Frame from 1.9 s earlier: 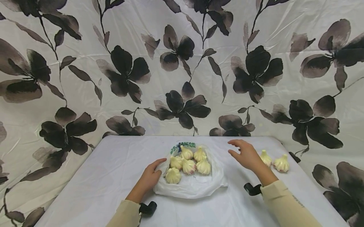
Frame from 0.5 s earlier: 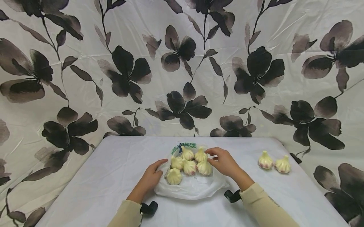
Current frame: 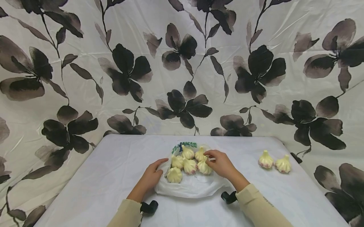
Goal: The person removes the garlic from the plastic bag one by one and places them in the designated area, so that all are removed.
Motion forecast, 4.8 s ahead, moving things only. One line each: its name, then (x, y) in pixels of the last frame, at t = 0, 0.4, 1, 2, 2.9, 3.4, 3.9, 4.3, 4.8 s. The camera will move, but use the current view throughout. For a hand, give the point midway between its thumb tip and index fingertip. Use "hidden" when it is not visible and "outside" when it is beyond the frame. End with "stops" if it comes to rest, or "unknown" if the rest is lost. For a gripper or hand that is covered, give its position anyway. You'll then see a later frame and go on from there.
white garlic bulb: (205, 167) (205, 167) (205, 168) (207, 161) (217, 157) (225, 157) (236, 158) (244, 160) (253, 162)
right hand: (199, 157) (199, 158) (199, 159) (202, 154) (212, 149) (221, 149) (232, 150) (240, 151) (247, 152)

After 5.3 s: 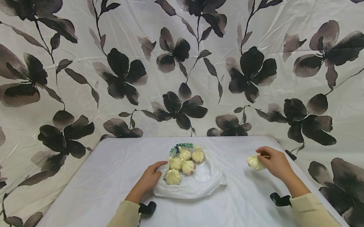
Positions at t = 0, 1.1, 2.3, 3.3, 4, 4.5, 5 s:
white garlic bulb: (256, 163) (269, 167) (275, 170) stops
right hand: (250, 153) (264, 160) (270, 163) (265, 158) (251, 152) (240, 149) (230, 148)

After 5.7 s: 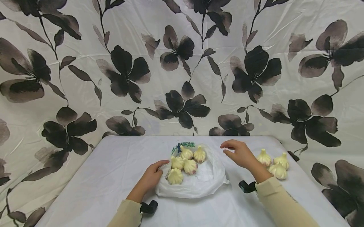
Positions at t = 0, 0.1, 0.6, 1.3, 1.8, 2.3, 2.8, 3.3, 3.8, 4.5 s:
right hand: (216, 149) (214, 148) (206, 150) (194, 151) (187, 152) (181, 156) (178, 160) (181, 161) (185, 160) (190, 154)

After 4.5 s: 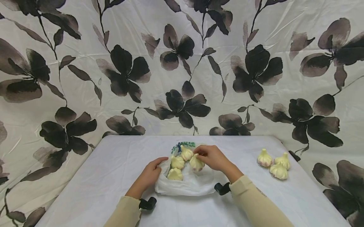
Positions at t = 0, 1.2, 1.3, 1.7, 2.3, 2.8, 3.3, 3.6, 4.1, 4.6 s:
white garlic bulb: (197, 163) (222, 153) (225, 153) (234, 155) (246, 158) (255, 161) (260, 165) (261, 167) (262, 168) (259, 168)
right hand: (190, 155) (217, 144) (220, 144) (229, 145) (241, 148) (249, 151) (254, 155) (255, 157) stops

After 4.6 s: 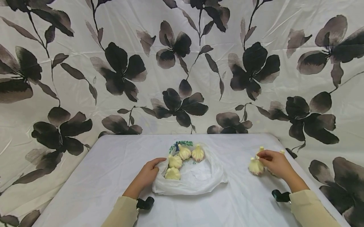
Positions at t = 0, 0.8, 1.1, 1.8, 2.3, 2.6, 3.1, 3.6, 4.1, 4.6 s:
right hand: (251, 157) (237, 149) (230, 146) (215, 141) (205, 140) (198, 140) (192, 141) (189, 145) stops

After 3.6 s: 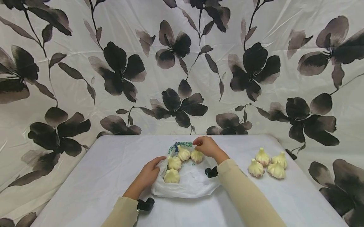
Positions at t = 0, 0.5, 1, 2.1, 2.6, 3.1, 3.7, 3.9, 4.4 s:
white garlic bulb: (197, 155) (197, 156) (197, 156) (203, 148) (211, 145) (221, 143) (234, 145) (237, 147) (243, 151)
right hand: (188, 146) (189, 149) (189, 148) (195, 139) (203, 135) (214, 133) (227, 136) (231, 137) (237, 142)

